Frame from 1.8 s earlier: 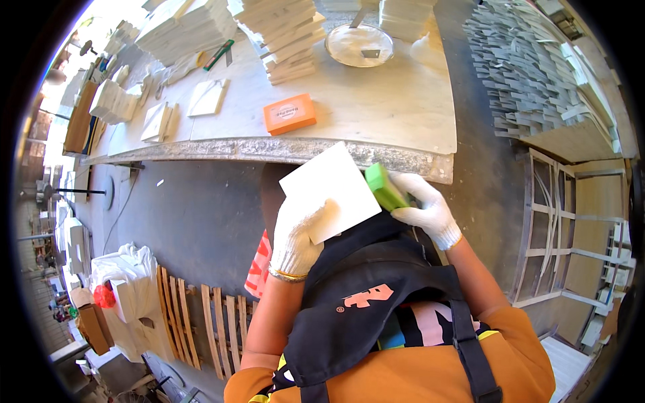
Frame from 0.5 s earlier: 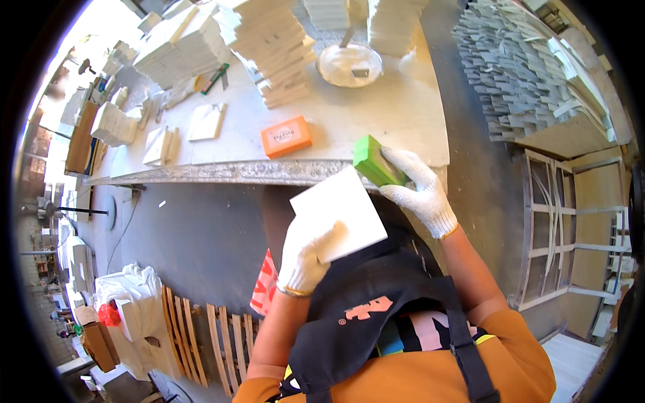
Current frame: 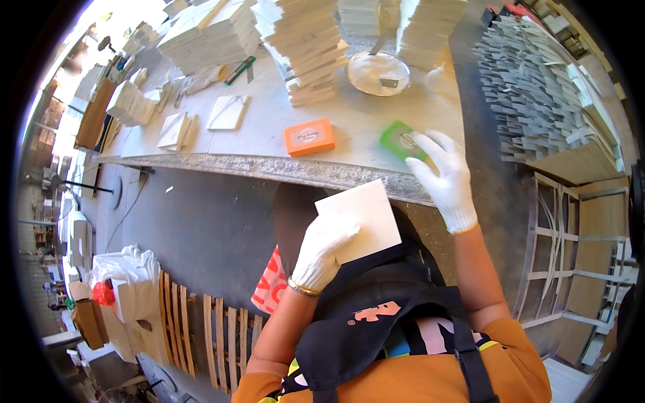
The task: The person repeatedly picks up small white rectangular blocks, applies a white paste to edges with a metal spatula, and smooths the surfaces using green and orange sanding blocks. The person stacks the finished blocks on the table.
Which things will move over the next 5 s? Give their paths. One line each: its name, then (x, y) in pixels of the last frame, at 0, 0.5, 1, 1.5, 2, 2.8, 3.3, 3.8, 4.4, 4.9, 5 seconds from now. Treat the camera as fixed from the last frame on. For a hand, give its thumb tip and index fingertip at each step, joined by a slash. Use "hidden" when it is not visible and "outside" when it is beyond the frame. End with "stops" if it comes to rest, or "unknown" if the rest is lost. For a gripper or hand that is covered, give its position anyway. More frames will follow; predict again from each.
white square marble tile: (359, 221) (358, 212) (372, 219) (382, 205) (399, 184) (462, 20) outside outside stops
left hand: (355, 228)/(353, 209) (350, 216)/(351, 203) (323, 193)/(363, 191) (343, 208)/(372, 207) (357, 225)/(366, 207) (379, 149)/(384, 130) stops
right hand: (416, 161)/(419, 136) (405, 236)/(393, 226) (401, 216)/(388, 217) (409, 205)/(397, 204) (424, 192)/(414, 190) (494, 20)/(481, 27) outside outside outside outside outside

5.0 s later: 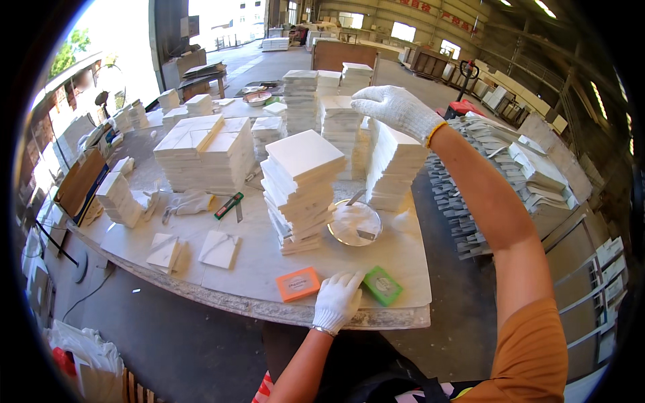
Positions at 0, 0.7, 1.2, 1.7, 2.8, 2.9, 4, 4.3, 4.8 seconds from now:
white square marble tile: (304, 153) (304, 153) (301, 154) (297, 152) (366, 298) (364, 299) (343, 301) (335, 305) (342, 312)
left hand: (357, 290)/(361, 272) (359, 290)/(361, 273) (360, 289)/(363, 273) (362, 288)/(364, 272) (355, 300)/(363, 287) (356, 301)/(362, 286) (334, 299)/(337, 286) (326, 300)/(329, 289) (335, 309)/(339, 300)
right hand: (356, 107)/(360, 104) (322, 128)/(332, 123) (289, 158)/(310, 127) (279, 168)/(297, 127) (369, 320)/(367, 272) (367, 321)/(364, 276) (397, 271)/(399, 236) (393, 261)/(393, 227) (391, 264)/(395, 239)

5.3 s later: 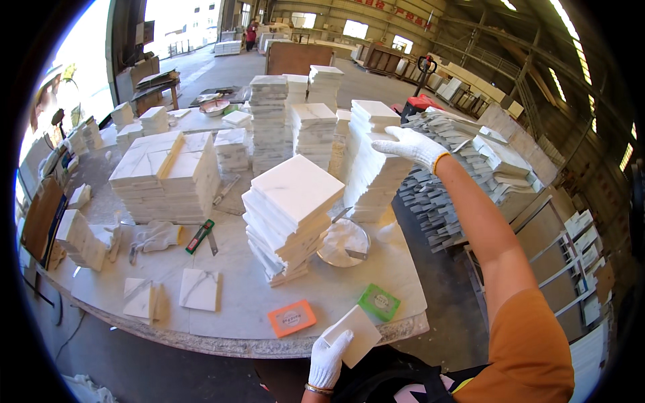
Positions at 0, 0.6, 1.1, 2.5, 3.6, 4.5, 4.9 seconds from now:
white square marble tile: (352, 335) (349, 332) (347, 331) (373, 330) (392, 343) (388, 333) (397, 326)
left hand: (349, 334)/(349, 325) (346, 331)/(346, 322) (343, 330)/(343, 323) (363, 329)/(361, 317) (366, 331)/(373, 326) (359, 328)/(370, 319) (378, 336)/(379, 321)
right hand: (378, 148)/(392, 130) (380, 147)/(381, 136) (376, 154)/(382, 134) (400, 326)/(385, 319) (410, 312)/(395, 319) (408, 307)/(393, 310) (415, 300)/(399, 304)

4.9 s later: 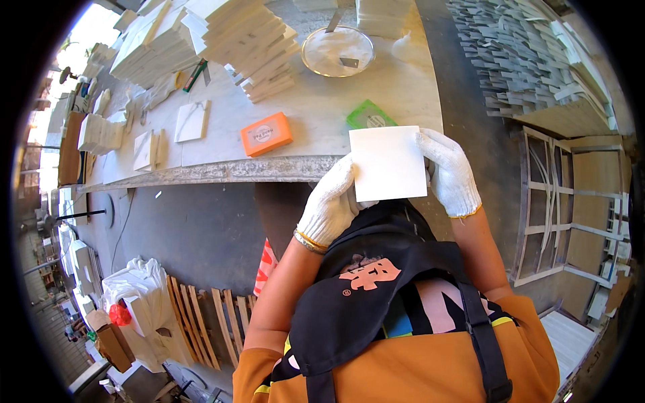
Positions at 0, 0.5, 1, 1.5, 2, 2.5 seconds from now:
white square marble tile: (388, 163) (392, 153) (394, 156) (371, 182) (373, 181) (383, 187)
left hand: (349, 165)/(370, 151) (366, 188)/(376, 151) (359, 183)/(371, 156) (333, 169)/(342, 154) (340, 171)/(350, 150) (373, 193)/(366, 156)
right hand: (420, 134)/(402, 136) (430, 132)/(411, 131) (430, 151)/(419, 146) (397, 203)/(395, 202) (401, 198)/(399, 202) (385, 151)/(389, 131)

